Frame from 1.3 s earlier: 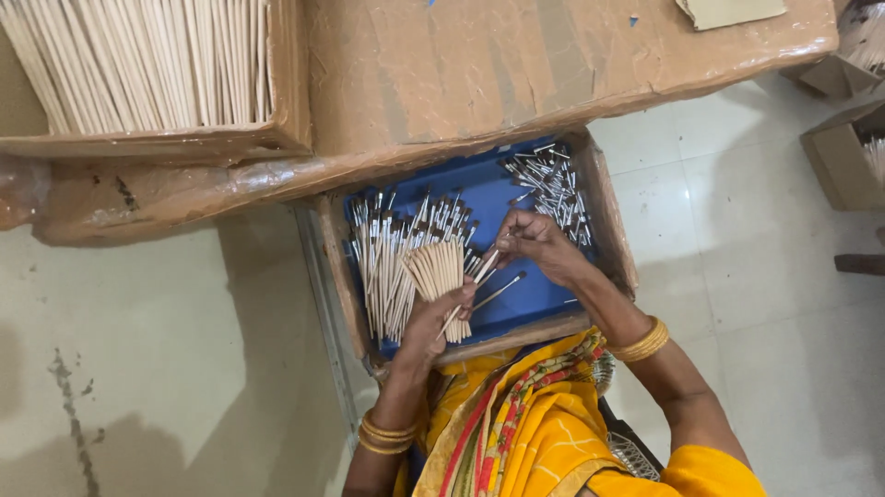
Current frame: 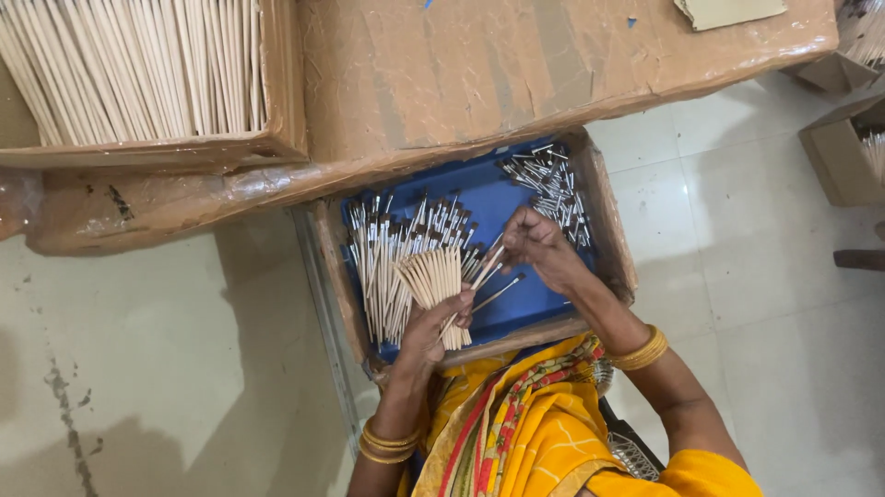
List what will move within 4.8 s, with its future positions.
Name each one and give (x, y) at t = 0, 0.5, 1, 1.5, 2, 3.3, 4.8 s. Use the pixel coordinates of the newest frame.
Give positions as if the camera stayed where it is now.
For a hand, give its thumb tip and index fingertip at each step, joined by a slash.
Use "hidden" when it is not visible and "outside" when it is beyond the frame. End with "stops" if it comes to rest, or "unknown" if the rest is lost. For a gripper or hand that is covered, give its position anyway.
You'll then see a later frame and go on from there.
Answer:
bundle of wooden brush handles: (437, 286) (438, 308) (427, 290) (442, 287) (414, 303) (452, 308) (432, 311)
thin wooden paintbrush: (474, 284) (486, 261) (486, 261) hidden hidden hidden hidden
left hand: (465, 295)/(466, 285) (446, 318)/(442, 296) (457, 295)/(446, 284) (472, 296)/(469, 284) (441, 312)/(435, 305) (456, 314)/(455, 292) (443, 320)/(438, 298)
right hand: (509, 234)/(509, 237) (515, 205)/(517, 199) (512, 212)/(511, 204) (495, 249)/(499, 252) (495, 231)/(493, 215) (479, 253)/(482, 256) (511, 231)/(508, 216)

